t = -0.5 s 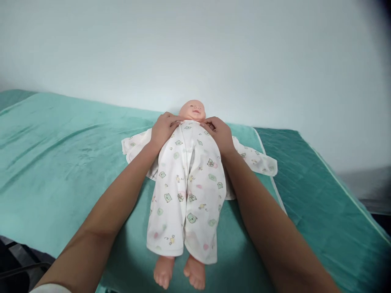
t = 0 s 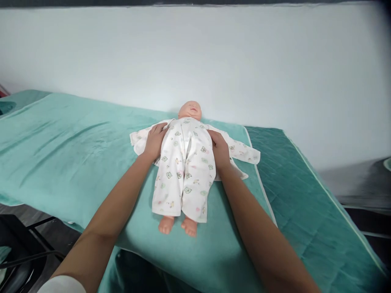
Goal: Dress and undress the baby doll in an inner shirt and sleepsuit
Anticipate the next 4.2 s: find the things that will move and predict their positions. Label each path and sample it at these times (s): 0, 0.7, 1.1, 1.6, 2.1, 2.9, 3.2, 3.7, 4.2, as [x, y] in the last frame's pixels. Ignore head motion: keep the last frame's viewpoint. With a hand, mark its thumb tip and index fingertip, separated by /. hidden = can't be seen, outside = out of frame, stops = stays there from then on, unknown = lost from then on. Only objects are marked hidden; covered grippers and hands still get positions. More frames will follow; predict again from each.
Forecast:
white printed baby pants: [185, 167] [182, 170] [180, 177] [181, 175] [182, 175] [182, 172] [184, 178] stops
left hand: [169, 137]/[173, 129] [155, 215]/[159, 207] [145, 221]/[148, 219] [190, 227]/[194, 217] [181, 228]/[189, 226] [163, 132]/[167, 128] [177, 121]/[176, 124] [177, 122]/[174, 125] [172, 122]/[175, 122]
right hand: [209, 139]/[203, 132] [176, 219]/[168, 211] [173, 235]/[161, 229] [200, 219]/[196, 216] [205, 237]/[198, 235] [211, 136]/[211, 133] [203, 126]/[204, 126] [202, 127]/[204, 132] [203, 124]/[203, 127]

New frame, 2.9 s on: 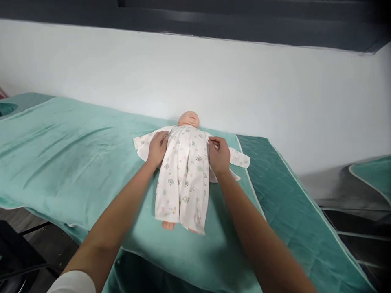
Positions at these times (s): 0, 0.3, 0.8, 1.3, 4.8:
left hand: [167, 138]/[170, 134] [179, 128]/[177, 131] [178, 129]/[176, 132] [174, 128]/[176, 129] unknown
right hand: [210, 142]/[209, 139] [202, 134]/[202, 134] [201, 134]/[202, 139] [202, 131]/[201, 134] unknown

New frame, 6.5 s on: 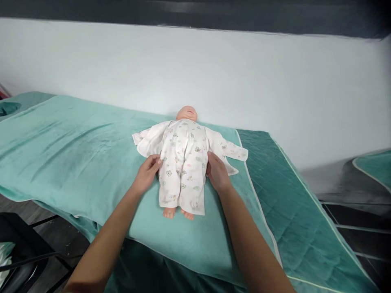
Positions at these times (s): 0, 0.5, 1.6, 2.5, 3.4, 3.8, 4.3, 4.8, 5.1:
left hand: [161, 160]/[163, 159] [160, 204]/[163, 202] [186, 216]/[190, 213] [171, 214]/[178, 201] [168, 168]/[173, 167] [173, 159]/[173, 155] [171, 161]/[173, 155] [168, 165]/[171, 165] [166, 171]/[165, 171]
right hand: [207, 152]/[201, 152] [187, 222]/[184, 207] [196, 213]/[193, 215] [206, 214]/[202, 214] [200, 175]/[197, 168] [194, 174]/[190, 165] [194, 177]/[192, 163] [194, 178]/[191, 163] [198, 177]/[193, 171]

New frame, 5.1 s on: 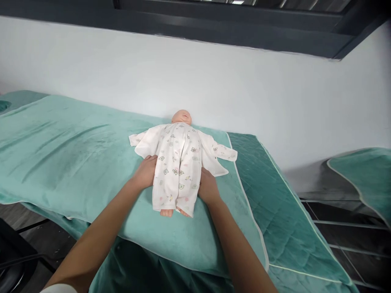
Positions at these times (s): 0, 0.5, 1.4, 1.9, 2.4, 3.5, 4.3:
left hand: [162, 171]/[161, 171] [143, 151]/[140, 148] [133, 148]/[132, 152] [136, 146]/[133, 151] [174, 158]/[173, 161] [181, 120]/[183, 122] [184, 120]/[185, 124]
right hand: [192, 176]/[188, 171] [223, 165]/[223, 163] [222, 153]/[226, 146] [201, 124]/[201, 121] [194, 129]/[192, 129] [189, 125]/[185, 125] [185, 124]/[184, 125]

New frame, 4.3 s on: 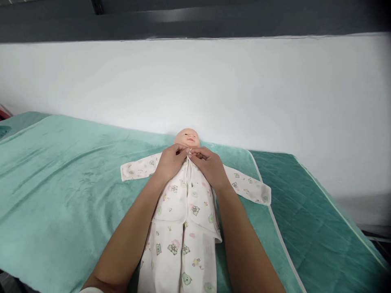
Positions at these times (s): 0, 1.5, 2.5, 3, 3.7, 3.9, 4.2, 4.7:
left hand: [189, 150]/[191, 154] [184, 155]/[189, 156] [186, 153]/[189, 153] [184, 157]/[188, 150] [185, 156]/[191, 155] [184, 156]/[190, 154] [182, 158]/[189, 152] [186, 155]/[190, 155]
right hand: [190, 155]/[189, 154] [194, 152]/[190, 155] [190, 156]/[189, 154] [189, 159]/[190, 157] [197, 158]/[191, 159] stops

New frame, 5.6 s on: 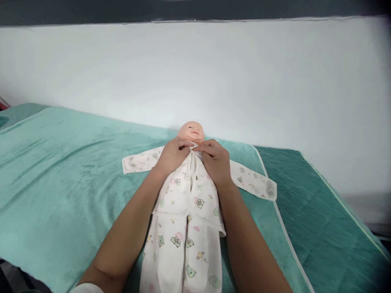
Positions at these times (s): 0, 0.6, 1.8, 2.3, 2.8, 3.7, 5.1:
left hand: [189, 148]/[196, 148] [187, 144]/[193, 144] [195, 159]/[194, 163] [194, 160]/[193, 162] [190, 162]/[194, 161] [189, 185]/[187, 187] [191, 188]/[192, 182]
right hand: [205, 151]/[191, 151] [204, 154]/[189, 149] [199, 160]/[200, 159] [191, 166]/[195, 161] [190, 171]/[194, 161] [195, 182]/[199, 195] [195, 181]/[192, 186]

